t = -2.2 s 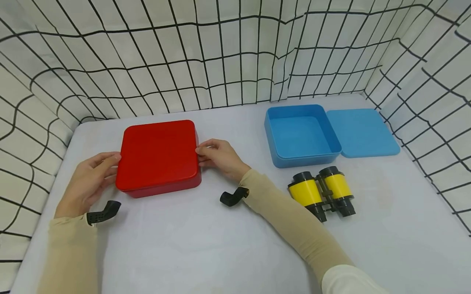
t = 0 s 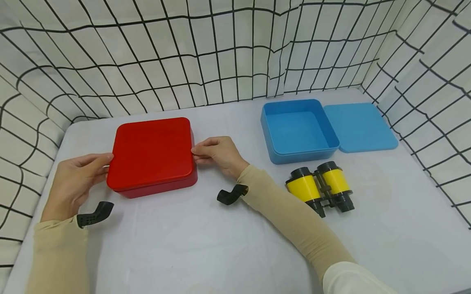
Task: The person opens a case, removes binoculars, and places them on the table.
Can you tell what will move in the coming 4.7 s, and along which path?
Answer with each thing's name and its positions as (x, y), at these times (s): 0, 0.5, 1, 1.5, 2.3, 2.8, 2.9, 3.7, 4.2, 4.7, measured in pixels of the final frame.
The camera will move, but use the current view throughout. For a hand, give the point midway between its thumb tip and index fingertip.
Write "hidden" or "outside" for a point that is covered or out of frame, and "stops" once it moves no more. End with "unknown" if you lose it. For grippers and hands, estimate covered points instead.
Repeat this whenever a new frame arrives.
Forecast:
red case lid: (151, 154) (151, 153) (151, 152) (151, 151) (152, 150) (154, 150) (155, 150) (162, 151) (170, 150) (177, 149)
left hand: (106, 156) (105, 156) (103, 156) (104, 154) (103, 155) (105, 153) (106, 153) (114, 152) (123, 153) (129, 150)
right hand: (186, 148) (184, 148) (184, 147) (184, 144) (185, 141) (187, 140) (188, 140) (192, 137) (198, 138) (205, 137)

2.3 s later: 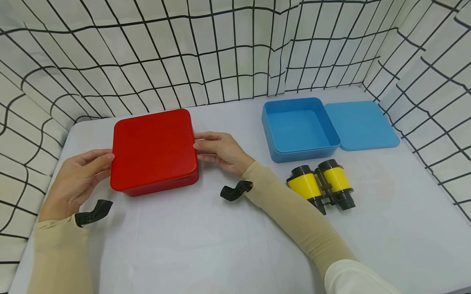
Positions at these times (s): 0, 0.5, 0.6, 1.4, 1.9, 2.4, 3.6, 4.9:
red case lid: (154, 149) (155, 149) (157, 149) (164, 150) (171, 149) (178, 148) (203, 142) (226, 139)
left hand: (106, 154) (108, 152) (109, 152) (116, 151) (125, 152) (131, 149) (158, 142) (175, 128)
right hand: (186, 140) (188, 139) (189, 139) (193, 136) (199, 136) (205, 136) (229, 132) (249, 125)

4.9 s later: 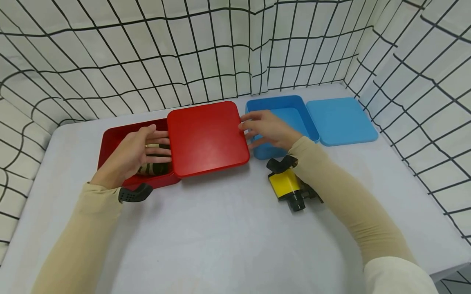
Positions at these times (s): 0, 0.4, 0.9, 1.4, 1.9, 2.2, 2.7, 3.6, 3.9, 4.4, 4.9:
left hand: (156, 128) (158, 125) (160, 126) (156, 120) (154, 118) (153, 116) (158, 120) (159, 124) unknown
right hand: (230, 124) (232, 121) (230, 124) (227, 117) (230, 107) (227, 105) stops

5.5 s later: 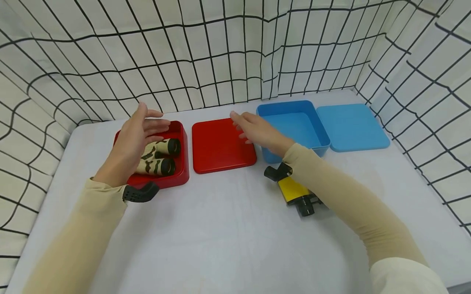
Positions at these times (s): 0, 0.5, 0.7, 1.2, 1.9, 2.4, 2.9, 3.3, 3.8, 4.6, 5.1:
left hand: (148, 110) (117, 131) (106, 136) (106, 151) (105, 156) (103, 162) stops
right hand: (223, 121) (216, 136) (213, 138) (211, 133) (198, 132) (178, 125) (156, 129) (146, 130) (138, 136) (139, 151) (137, 153)

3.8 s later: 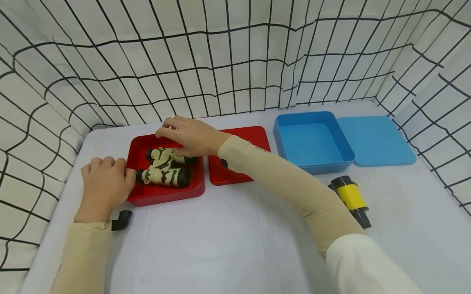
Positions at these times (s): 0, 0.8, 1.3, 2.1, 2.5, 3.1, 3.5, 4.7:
right hand: (156, 144) (156, 159) (153, 161) (149, 163) (154, 168) (149, 169) (150, 169) (154, 170)

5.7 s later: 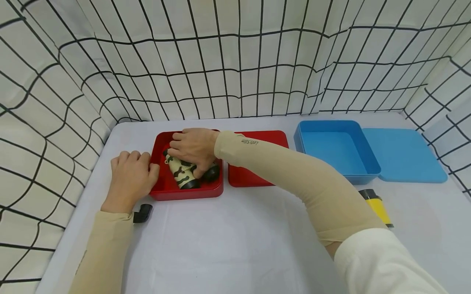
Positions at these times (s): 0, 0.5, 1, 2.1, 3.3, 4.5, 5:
camouflage binoculars: (190, 166) (190, 165) (188, 163) (186, 158) (196, 165) (215, 176) (227, 181)
right hand: (176, 164) (176, 162) (174, 159) (172, 154) (183, 159) (203, 170) (214, 176)

